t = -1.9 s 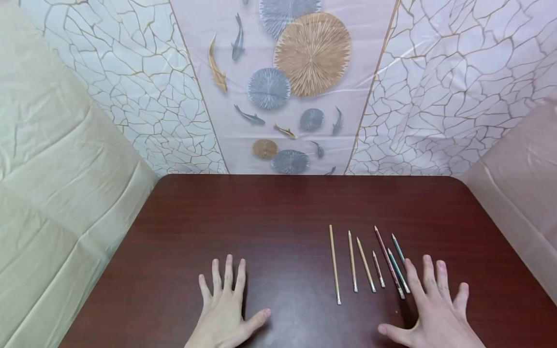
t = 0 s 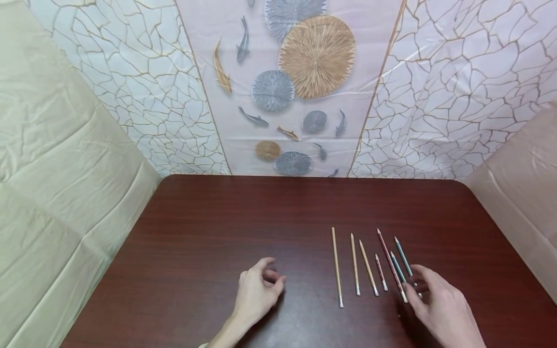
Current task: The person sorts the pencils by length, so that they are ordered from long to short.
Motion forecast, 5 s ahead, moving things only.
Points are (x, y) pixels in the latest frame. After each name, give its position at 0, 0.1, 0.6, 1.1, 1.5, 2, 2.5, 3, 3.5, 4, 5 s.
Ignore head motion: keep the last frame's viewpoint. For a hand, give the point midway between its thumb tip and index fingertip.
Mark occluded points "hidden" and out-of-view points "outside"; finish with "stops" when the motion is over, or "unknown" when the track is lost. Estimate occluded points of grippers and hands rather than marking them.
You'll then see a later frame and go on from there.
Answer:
left hand: (286, 267) (288, 268) (308, 269) (324, 265) (329, 263) (335, 262) (339, 259) (341, 259) (342, 260) stops
right hand: (412, 275) (410, 274) (408, 270) (408, 270) (406, 270) (406, 270) (405, 267) (403, 264) (400, 260) (398, 261) (394, 258)

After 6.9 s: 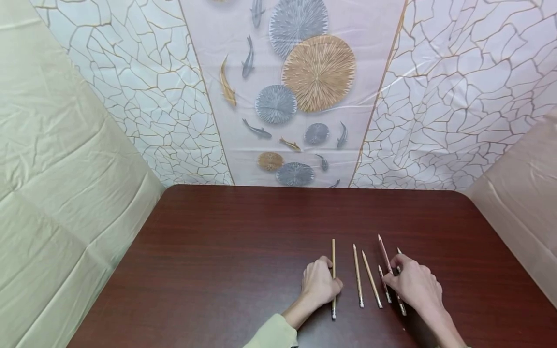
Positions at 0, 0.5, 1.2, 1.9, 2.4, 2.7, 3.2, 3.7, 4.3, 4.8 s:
long unsharpened yellow pencil: (334, 276) (327, 273) (305, 272) (284, 271) (273, 269) (269, 269) (261, 270) stops
long red pencil: (390, 272) (381, 270) (357, 268) (337, 266) (319, 266) (312, 266) (299, 268) (289, 269) (279, 272) (272, 272)
left hand: (339, 272) (331, 269) (310, 266) (290, 264) (280, 264) (275, 263) (267, 264) stops
right hand: (394, 271) (384, 270) (362, 266) (343, 266) (325, 266) (318, 267) (305, 268) (295, 270) (286, 272) (278, 272)

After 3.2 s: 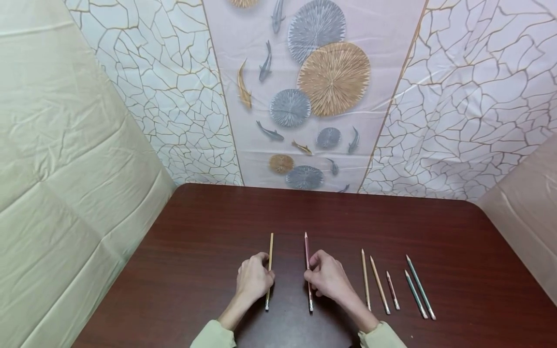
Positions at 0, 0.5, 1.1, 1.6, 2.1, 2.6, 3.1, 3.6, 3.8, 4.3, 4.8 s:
long red pencil: (308, 270) (297, 269) (285, 270) (275, 270) (274, 268) (276, 269) (277, 268) (278, 268) (278, 271) (279, 272) (284, 272)
right hand: (314, 270) (304, 271) (294, 273) (287, 273) (284, 273) stops

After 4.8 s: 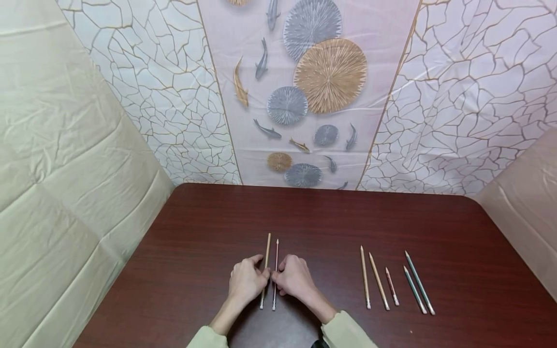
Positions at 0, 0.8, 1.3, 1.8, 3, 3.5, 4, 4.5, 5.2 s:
left hand: (272, 261) (269, 261) (267, 260) (267, 258) (287, 263) (293, 264) (298, 265) (305, 265) (313, 267)
right hand: (281, 271) (284, 272) (286, 273) (286, 273) (297, 271) (303, 271) (316, 271) (327, 270) (340, 270)

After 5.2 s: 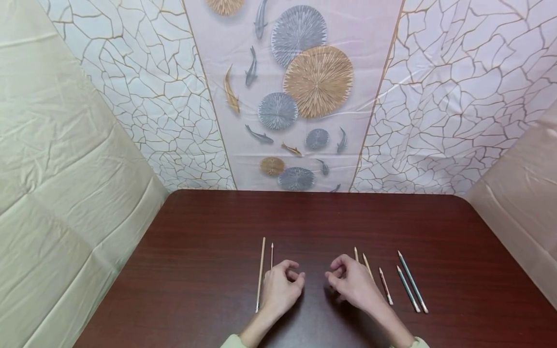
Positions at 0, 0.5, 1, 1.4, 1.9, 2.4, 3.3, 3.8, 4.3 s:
left hand: (307, 269) (313, 270) (318, 269) (321, 269) (325, 270) (329, 270) (339, 272) (345, 274) (351, 274)
right hand: (333, 272) (338, 271) (339, 272) (344, 271) (354, 270) (361, 271) (373, 273) (380, 274) (384, 275)

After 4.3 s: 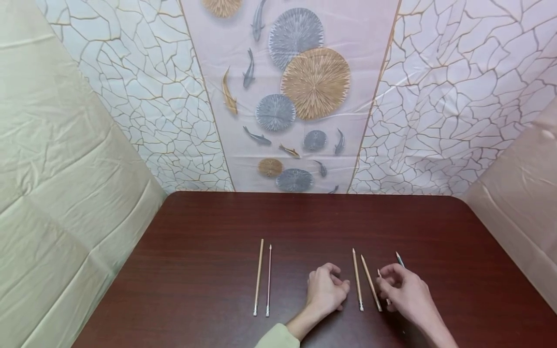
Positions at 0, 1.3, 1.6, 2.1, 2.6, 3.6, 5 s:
left hand: (349, 276) (362, 274) stops
right hand: (382, 276) (400, 276) (406, 276) unknown

